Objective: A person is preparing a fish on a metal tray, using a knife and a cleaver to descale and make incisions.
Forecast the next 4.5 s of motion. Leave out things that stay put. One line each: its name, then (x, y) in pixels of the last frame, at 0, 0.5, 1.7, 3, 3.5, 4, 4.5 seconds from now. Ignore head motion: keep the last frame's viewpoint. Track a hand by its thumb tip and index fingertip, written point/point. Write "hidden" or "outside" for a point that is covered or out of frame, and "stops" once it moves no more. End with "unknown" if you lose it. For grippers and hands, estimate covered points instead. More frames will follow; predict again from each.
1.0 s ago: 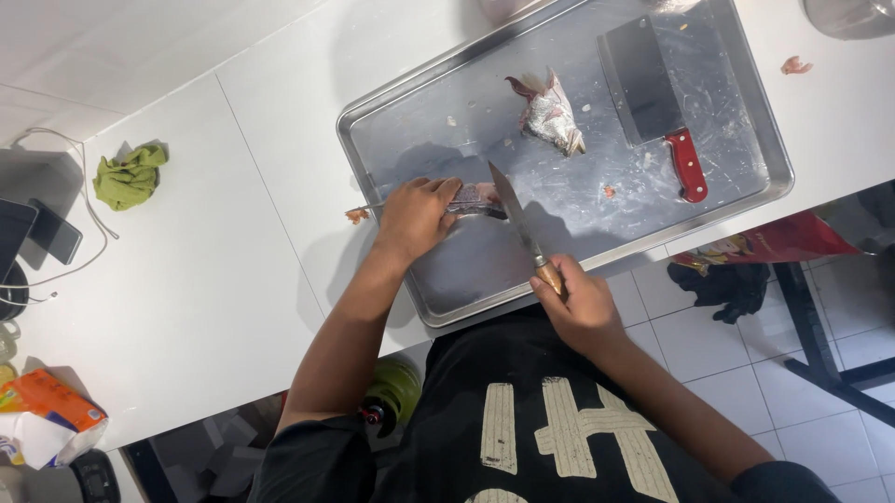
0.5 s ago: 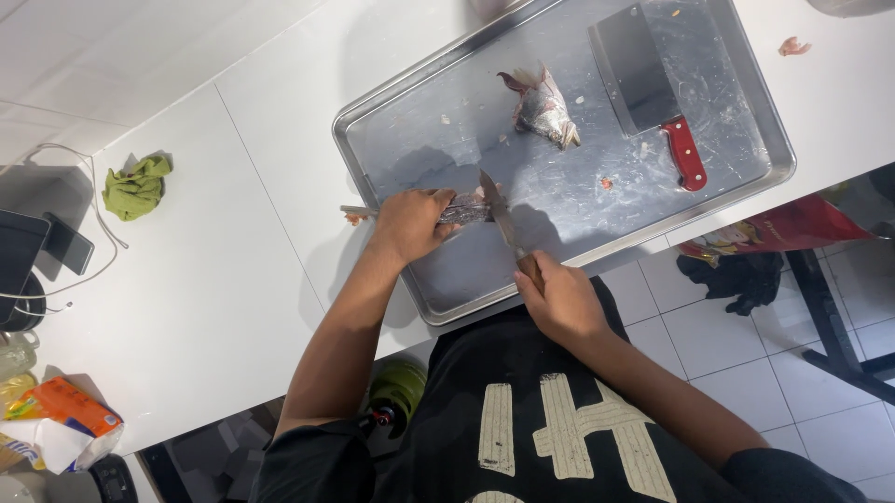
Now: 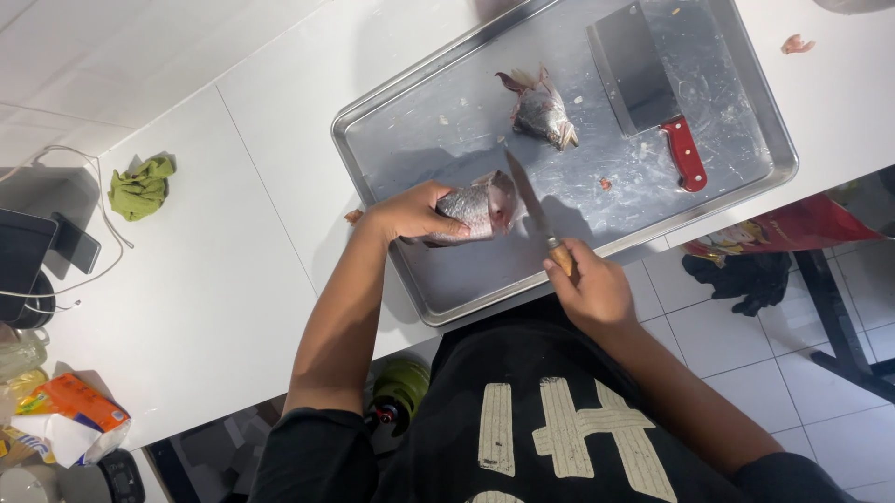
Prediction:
wooden-handled knife: (538, 214) (560, 216) (528, 240) (507, 224) (485, 192) (496, 184) (586, 172)
headless fish body: (450, 214) (455, 169) (450, 200) (435, 225) (433, 219) (411, 204) (416, 200)
cut fish piece: hidden hidden hidden (517, 183) (507, 157) (515, 156) (525, 149)
left hand: (476, 231)/(476, 215) (464, 193)/(471, 163) (467, 198)/(468, 191) (450, 199)/(450, 192) (443, 195)/(441, 188) (411, 184)/(408, 170) (539, 165)/(499, 144)
right hand: (547, 268)/(556, 250) (579, 246)/(587, 232) (549, 274)/(558, 257) (517, 270)/(532, 275) (485, 232)/(500, 241) (500, 225)/(524, 228) (573, 225)/(631, 195)

